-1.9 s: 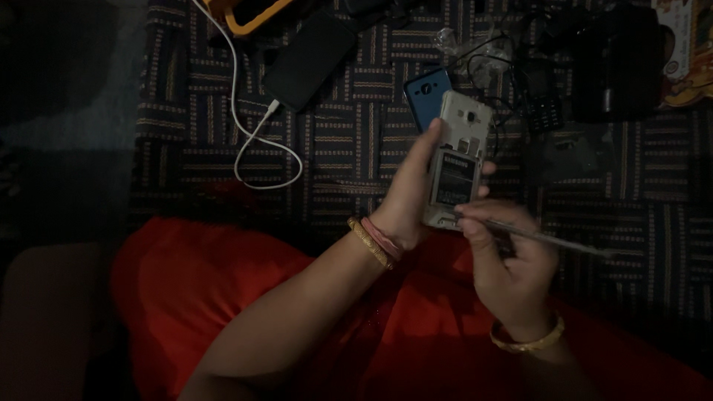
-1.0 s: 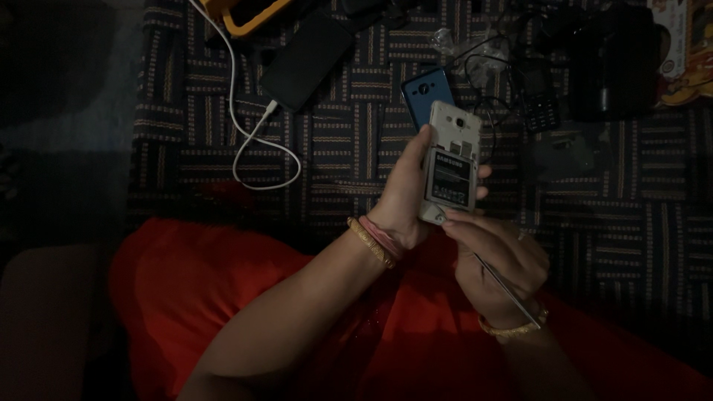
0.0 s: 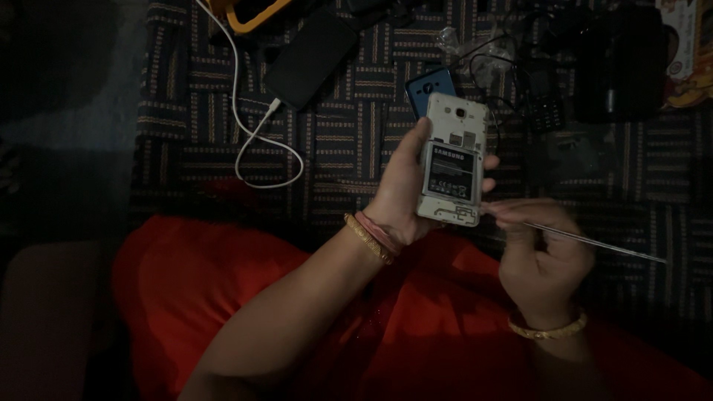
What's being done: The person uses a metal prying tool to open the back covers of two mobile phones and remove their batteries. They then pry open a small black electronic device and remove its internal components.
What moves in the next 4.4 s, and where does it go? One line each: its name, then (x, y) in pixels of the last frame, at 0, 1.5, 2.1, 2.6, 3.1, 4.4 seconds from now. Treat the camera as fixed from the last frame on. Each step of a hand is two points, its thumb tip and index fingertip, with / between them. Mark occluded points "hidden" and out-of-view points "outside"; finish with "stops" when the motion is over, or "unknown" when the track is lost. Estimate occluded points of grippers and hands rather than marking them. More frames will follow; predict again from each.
white Samsung smartphone: (452, 159) (481, 179) (487, 186) (485, 185) (489, 191) (491, 199)
Samsung phone battery: (450, 174) (471, 200) (475, 209) (467, 219) (471, 223) (472, 232)
long metal tweezers: (574, 236) (607, 195) (612, 191) (607, 192) (597, 210) (573, 216)
left hand: (424, 122)/(479, 131) (462, 137)/(510, 168) (470, 145)/(510, 178) (465, 142)/(510, 177) (474, 149)/(514, 184) (483, 158)/(508, 187)
right hand: (512, 208)/(505, 212) (564, 186)/(555, 178) (563, 184)/(554, 180) (559, 190)/(546, 184) (539, 202)/(532, 199) (516, 209)/(511, 198)

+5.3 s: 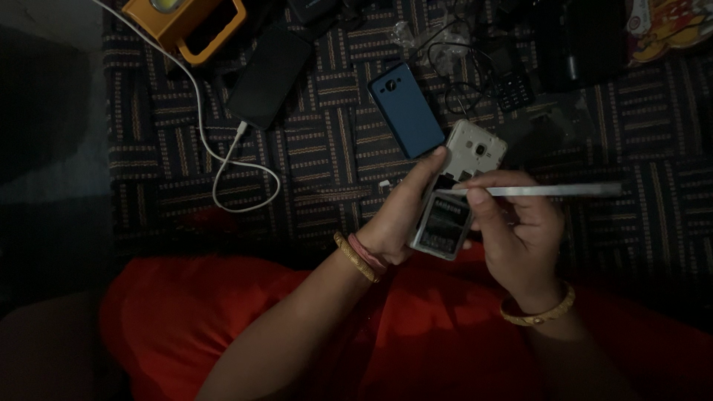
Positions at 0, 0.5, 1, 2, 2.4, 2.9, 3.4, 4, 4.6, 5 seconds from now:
white Samsung smartphone: (457, 187) (449, 180) (353, 128) (339, 129) (357, 135) (371, 139) (410, 153) (529, 145) (595, 146) (609, 137)
Samsung phone battery: (443, 225) hidden hidden (431, 182) (472, 155) (453, 169) (469, 159) stops
long metal tweezers: (533, 190) (564, 171) (449, 180) (473, 165) (515, 147) (487, 150) (458, 152) (537, 176) (598, 179) (620, 179)
left hand: (433, 153)/(468, 171) (423, 141)/(474, 168) (312, 107)/(368, 98) (297, 107)/(356, 94) (317, 113)/(371, 104) (332, 117)/(383, 110) (375, 130)/(410, 131) (393, 119)/(420, 128) stops
right hand: (475, 194)/(469, 187) (527, 170)/(515, 167) (438, 205)/(432, 202) (447, 187)/(451, 172) (488, 168)/(501, 153) (449, 190)/(456, 172) (453, 163)/(454, 181) (509, 175)/(504, 165) (574, 168)/(562, 169) (595, 160)/(592, 159)

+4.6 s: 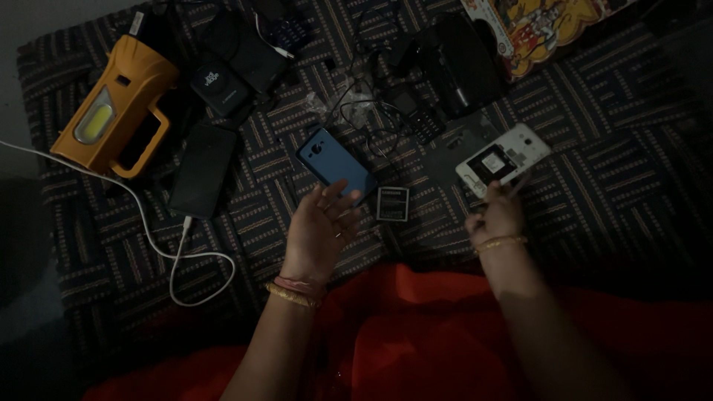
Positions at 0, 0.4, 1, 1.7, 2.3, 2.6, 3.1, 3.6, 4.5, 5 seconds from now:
Samsung phone battery: (392, 204) (392, 204) (392, 204) (389, 210) (464, 141) (508, 111) (500, 111) (489, 118) stops
long metal tweezers: (520, 185) (537, 181) (437, 176) (413, 192) (520, 157) (547, 127) (543, 128) (482, 142) (381, 165) (532, 135)
blue phone back cover: (335, 165) (335, 165) (335, 165) (335, 165) (335, 165) (335, 165) (333, 163) (334, 166) (352, 167) (530, 99)
left hand: (316, 188)/(347, 182) (316, 186)/(348, 182) (343, 200)/(361, 198) (354, 197)/(364, 198) (335, 183)/(359, 185) (334, 181)/(358, 182) (305, 183)/(317, 176) (322, 182)/(331, 177) (332, 179)/(345, 175) (321, 178)/(331, 171)
right hand: (497, 181)/(489, 183) (510, 171)/(509, 169) (421, 193)/(426, 182) (400, 214)/(406, 200) (484, 152)/(479, 154) (514, 127)/(515, 123) (510, 125)/(523, 114) (428, 148)/(428, 143) (373, 184)/(372, 181) (499, 135)/(513, 123)

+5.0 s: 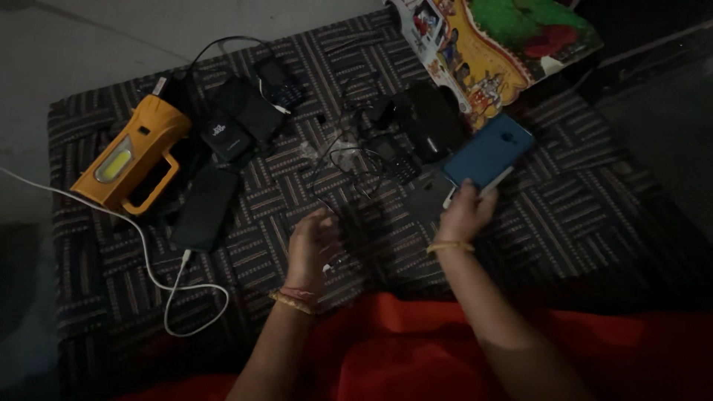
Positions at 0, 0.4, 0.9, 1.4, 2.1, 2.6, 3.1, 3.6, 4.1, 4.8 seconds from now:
long metal tweezers: (495, 183) (467, 180) (436, 178) (406, 175) (385, 178) (376, 199) (402, 226) (430, 255) (439, 269) (454, 280)
blue phone back cover: (488, 153) (523, 155) (497, 168) stops
black keypad phone: (393, 159) (393, 159) (393, 159) (382, 164) (354, 182) (312, 235) (318, 254) (332, 252) stops
left hand: (314, 221)/(323, 215) (313, 217)/(323, 214) (309, 220)/(323, 216) (315, 229)/(320, 228) (322, 219)/(334, 217) (310, 222)/(329, 219) (325, 233)/(356, 250) (343, 238)/(364, 246) (337, 243)/(376, 257) (366, 268)/(363, 245)
right hand: (468, 183)/(478, 173) (503, 177)/(522, 181) (492, 166)/(486, 163) (389, 180)/(405, 168) (366, 190)/(377, 200) (378, 210)/(369, 231) (445, 231)/(429, 243) (406, 267)/(405, 251) (407, 270)/(404, 259) (405, 271)/(410, 258)

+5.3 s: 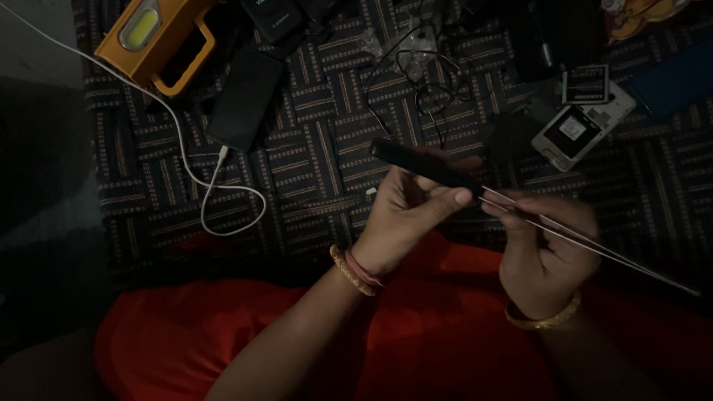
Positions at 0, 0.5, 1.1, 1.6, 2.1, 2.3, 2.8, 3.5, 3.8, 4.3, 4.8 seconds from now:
long metal tweezers: (588, 242) (591, 239) (577, 243) (555, 257) (565, 191) (571, 188) (585, 231) (585, 216) (582, 209) (569, 235) (544, 253)
black keypad phone: (426, 167) (427, 167) (427, 167) (427, 170) (416, 169) (419, 171) (421, 175) (421, 180) (428, 173) (440, 181) (438, 181)
left hand: (459, 195)/(454, 164) (461, 196)/(447, 170) (458, 195)/(442, 174) (462, 193)/(443, 174) (446, 186)/(449, 178) (445, 183)/(457, 178) (450, 185)/(468, 181) (450, 194)/(460, 183) (462, 202)/(455, 174) (475, 221)/(467, 182) (472, 220)/(465, 184)
right hand: (508, 206)/(524, 195) (511, 205)/(527, 194) (502, 202)/(517, 193) (501, 198)/(506, 195) (531, 192)/(542, 177) (533, 187)/(534, 170) (501, 206)/(510, 194) (506, 198)/(509, 190) (516, 200)/(522, 191) (487, 207)/(500, 195) (478, 206)/(496, 199)

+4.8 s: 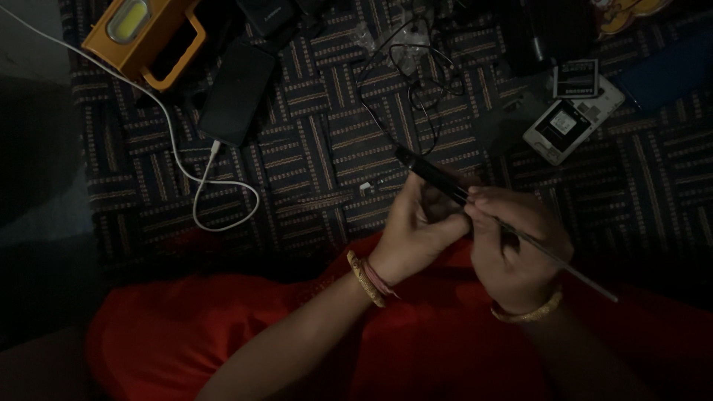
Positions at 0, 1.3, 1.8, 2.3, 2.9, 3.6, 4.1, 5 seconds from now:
long metal tweezers: (537, 246) (523, 216) (524, 214) (519, 209) (521, 199) (530, 192) (518, 201) (519, 196)
black keypad phone: (432, 177) (430, 167) (430, 167) (423, 166) (421, 161) (430, 155) stops
left hand: (466, 216)/(459, 179) (423, 161)/(436, 163) (429, 166)/(434, 164) (434, 169)/(436, 166) (432, 168)/(431, 168) (438, 166)/(437, 171) (438, 166)/(425, 164) (439, 166)/(424, 165)
right hand: (471, 201)/(488, 193) (459, 193)/(464, 177) (461, 191)/(463, 178) (461, 189)/(465, 176) (461, 183)/(467, 171) (466, 183)/(467, 169) (466, 184)/(465, 166) (466, 179)/(467, 163)

